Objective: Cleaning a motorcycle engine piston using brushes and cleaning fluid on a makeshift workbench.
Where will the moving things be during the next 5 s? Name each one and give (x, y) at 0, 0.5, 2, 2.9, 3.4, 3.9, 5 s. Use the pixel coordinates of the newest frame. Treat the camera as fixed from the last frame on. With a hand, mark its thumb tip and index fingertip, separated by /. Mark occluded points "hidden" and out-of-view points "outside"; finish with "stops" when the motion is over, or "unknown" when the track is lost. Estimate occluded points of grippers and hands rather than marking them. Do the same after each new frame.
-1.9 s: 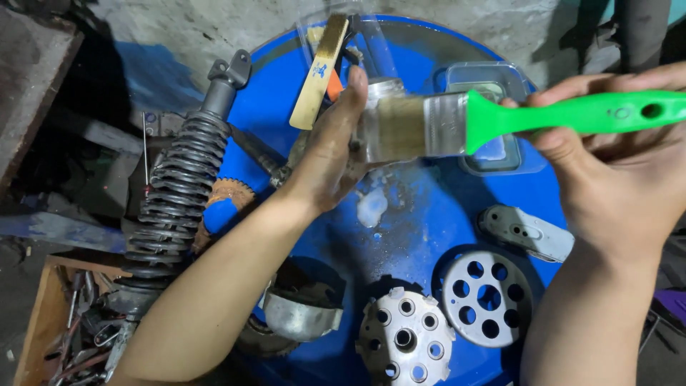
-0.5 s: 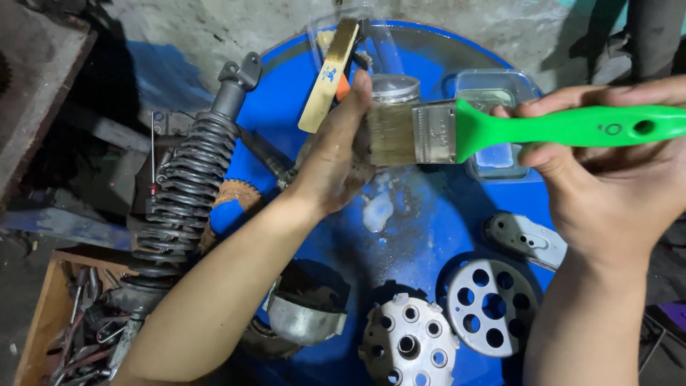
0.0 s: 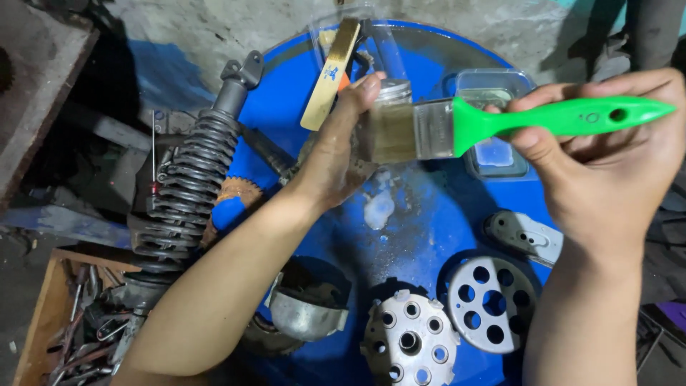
green-handled paintbrush: (509, 122) (534, 117) (555, 107) (583, 109) (594, 123) (639, 93) (527, 120)
metal engine piston: (386, 118) (400, 116) (392, 113) (403, 119) (401, 124) (409, 137) (406, 153)
left hand: (371, 82)/(392, 83) (367, 87)/(397, 69) (347, 75)/(408, 87) (382, 100)/(403, 70) (386, 103)/(408, 70) (425, 152)/(412, 79) (442, 192)/(430, 135)
right hand: (521, 128)/(596, 101) (568, 122)/(622, 90) (577, 103)/(638, 83) (573, 100)/(619, 84) (578, 112)/(630, 86) outside/(662, 83) (554, 108)/(593, 78)

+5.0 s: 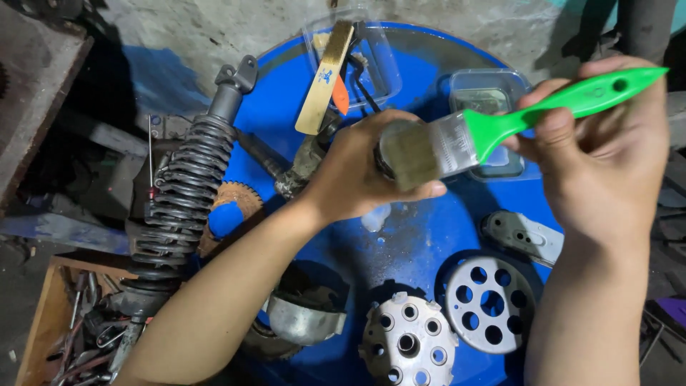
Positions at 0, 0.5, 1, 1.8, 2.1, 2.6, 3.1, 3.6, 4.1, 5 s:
green-handled paintbrush: (520, 120) (547, 114) (528, 116) (538, 103) (522, 112) (534, 107) (513, 116) (524, 109) (527, 112) (531, 106)
metal engine piston: (401, 154) (393, 162) (388, 145) (383, 129) (385, 127) (386, 132) (381, 122) (382, 122) (385, 129) (392, 130)
left hand: (437, 193)/(425, 136) (405, 145)/(424, 141) (331, 82)/(424, 119) (333, 82)/(415, 103) (347, 84)/(409, 101) (344, 82)/(401, 106) (344, 86)/(388, 79) (344, 80)/(400, 91) (362, 92)/(412, 103) (359, 80)/(414, 101)
right hand: (547, 107)/(585, 77) (584, 100)/(618, 75) (561, 104)/(600, 78) (565, 98)/(622, 76) (553, 111)/(607, 80) (573, 109)/(628, 77) (540, 115)/(598, 85) (550, 117)/(615, 87) (562, 115)/(614, 82) (560, 110)/(620, 78)

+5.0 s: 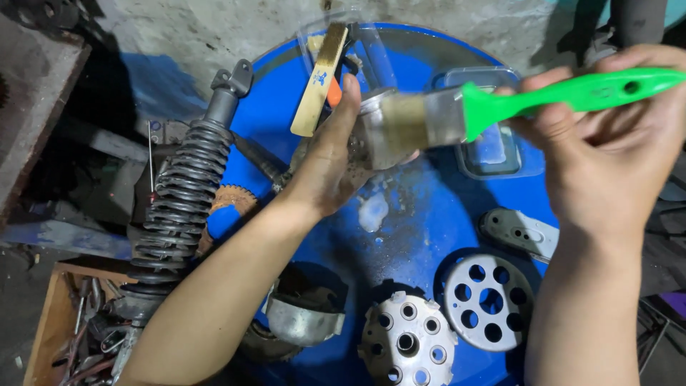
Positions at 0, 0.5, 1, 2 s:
green-handled paintbrush: (520, 103) (523, 102) (503, 110) (536, 102)
left hand: (348, 81)/(406, 101) (341, 90)/(386, 84) (360, 90)/(389, 92) (416, 167)/(400, 103)
right hand: (548, 106)/(607, 73) (560, 110)/(611, 73) (525, 117)/(586, 84) (575, 100)/(622, 60)

